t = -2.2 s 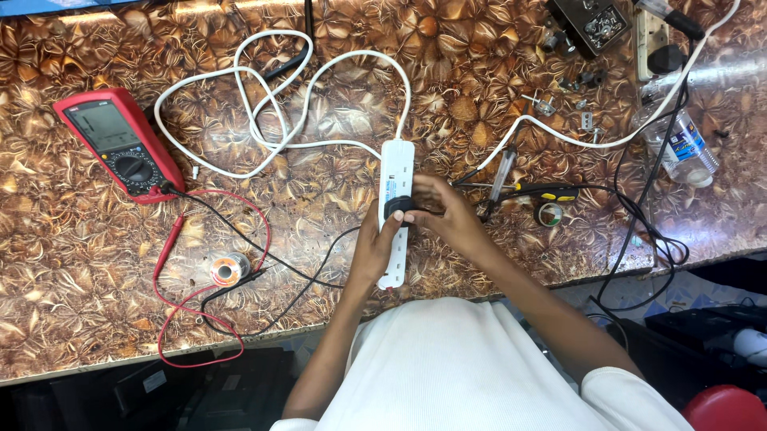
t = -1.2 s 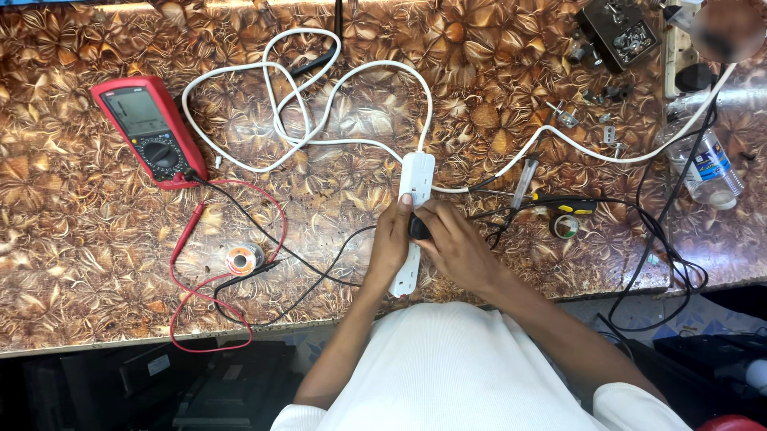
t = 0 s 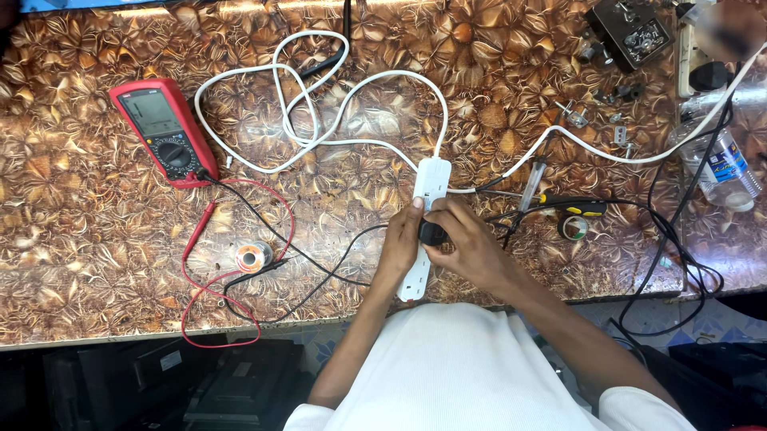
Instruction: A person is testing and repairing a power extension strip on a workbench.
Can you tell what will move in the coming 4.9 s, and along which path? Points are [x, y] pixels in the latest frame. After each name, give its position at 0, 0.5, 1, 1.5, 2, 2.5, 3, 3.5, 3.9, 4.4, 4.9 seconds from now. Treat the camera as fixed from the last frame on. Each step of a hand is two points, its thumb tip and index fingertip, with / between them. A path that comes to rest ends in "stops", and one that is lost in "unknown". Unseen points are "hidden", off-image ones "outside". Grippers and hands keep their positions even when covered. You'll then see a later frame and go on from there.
white power strip: [422, 229] [427, 230] [407, 229] [411, 230] [417, 239] [420, 237] [424, 238] [421, 237] [419, 245] [423, 251] [423, 251]
black three-pin plug: [433, 232] [436, 235] [450, 213] [436, 205] [433, 209] [437, 215] [437, 215] [431, 206] [435, 213] [440, 221] [438, 225]
left hand: [420, 203]/[438, 225] [425, 204]/[440, 228] [401, 196]/[420, 214] [410, 208]/[426, 209] [432, 221]/[431, 218] [434, 223]/[431, 224] [437, 220]/[431, 220] [431, 208]/[434, 212] [423, 207]/[436, 206] [425, 213]/[440, 205] [421, 217]/[438, 211]
right hand: [427, 245]/[425, 220] [432, 245]/[428, 224] [447, 228]/[446, 192] [436, 221]/[434, 188] [435, 223]/[431, 193] [438, 234]/[432, 187] [440, 229]/[434, 187] [438, 220]/[442, 179] [431, 230]/[431, 197] [436, 234]/[430, 211] [434, 235]/[429, 214]

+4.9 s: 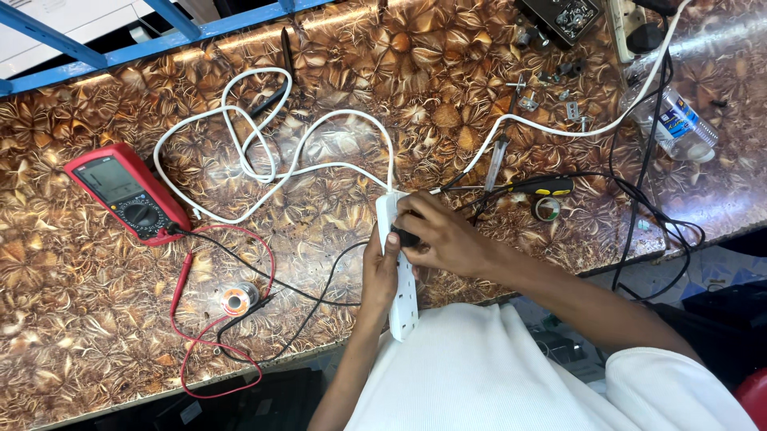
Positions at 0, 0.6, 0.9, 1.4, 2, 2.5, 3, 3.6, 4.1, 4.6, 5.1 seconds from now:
white power strip: [398, 265] [400, 268] [395, 270] [399, 271] [395, 270] [385, 270] [369, 227] [371, 221] stops
black three-pin plug: [407, 236] [413, 235] [411, 237] [412, 239] [411, 241] [425, 233] [410, 285] stops
left hand: [388, 232]/[406, 222] [394, 233]/[413, 227] [394, 236]/[409, 231] [390, 237]/[405, 233] [388, 232]/[409, 228] [365, 238]/[400, 242] [356, 235]/[399, 226] [359, 229]/[398, 226] [365, 231]/[401, 230] [369, 227]/[402, 229] [369, 225]/[401, 228]
right hand: [406, 246]/[396, 227] [410, 247]/[399, 227] [407, 250]/[400, 231] [408, 250]/[396, 232] [416, 256]/[401, 230] [427, 252]/[411, 219] [412, 304]/[395, 270] [410, 303]/[396, 273] stops

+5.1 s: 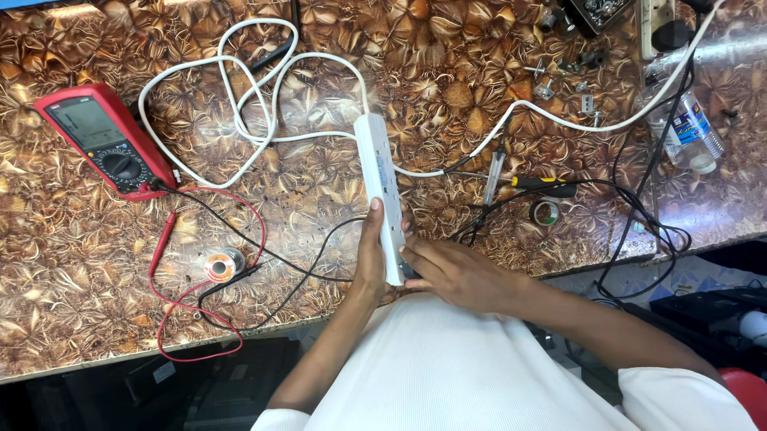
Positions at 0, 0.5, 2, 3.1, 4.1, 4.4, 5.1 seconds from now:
white power strip: [381, 198] [386, 195] [405, 207] [406, 208] [407, 214] [407, 213] [404, 205]
black three-pin plug: [410, 267] [420, 261] [429, 282] [432, 285] [440, 289] [441, 287] [447, 270]
left hand: [373, 200]/[405, 207] [403, 205]/[413, 199] [404, 207]/[429, 194] [409, 214]/[435, 203] [409, 213]/[441, 210] [404, 212]/[439, 215] [399, 202]/[437, 214]
right hand: [405, 286]/[400, 257] [425, 243]/[410, 222] [417, 246]/[406, 193] [422, 249]/[405, 198] [426, 262]/[414, 195] [427, 257]/[412, 192] [459, 236]/[440, 185]

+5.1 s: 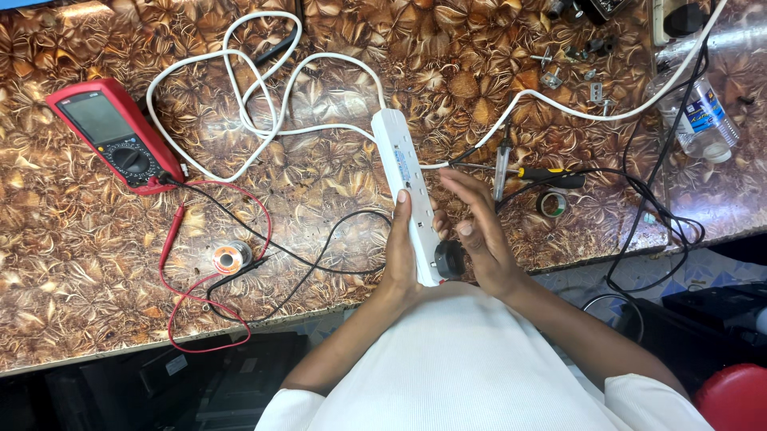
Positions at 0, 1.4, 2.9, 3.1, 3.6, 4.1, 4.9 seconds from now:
white power strip: [407, 196] [410, 199] [374, 185] [362, 178] [353, 177] [358, 175] [377, 200]
black three-pin plug: [449, 260] [450, 261] [464, 209] [434, 226] hidden hidden hidden
left hand: [402, 193]/[441, 205] [405, 187]/[442, 201] [351, 178]/[399, 189] [326, 180]/[391, 189] [379, 220]/[404, 183] [382, 197]/[398, 167] [359, 174]/[401, 169]
right hand: [462, 226]/[443, 175] [451, 220]/[426, 177] [468, 232]/[458, 190] [434, 244]/[422, 211] [419, 257]/[404, 266] [414, 249]/[409, 271] [417, 262]/[425, 227]

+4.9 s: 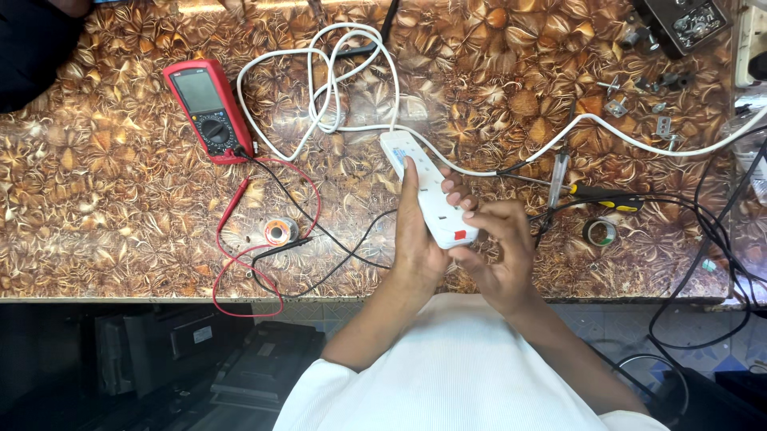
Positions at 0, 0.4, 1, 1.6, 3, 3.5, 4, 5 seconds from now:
white power strip: [427, 188] [426, 186] [426, 181] [428, 163] [388, 177] [388, 175] [379, 184] [391, 206]
left hand: [414, 163]/[452, 166] [415, 163]/[451, 166] [418, 161]/[451, 164] [435, 161]/[446, 162] [393, 182]/[391, 176] [387, 180]/[392, 180] [378, 189]/[385, 188] [364, 190]/[411, 188]
right hand: [455, 250]/[468, 217] [453, 240]/[464, 215] [457, 236]/[469, 207] [611, 180]/[626, 156] unknown

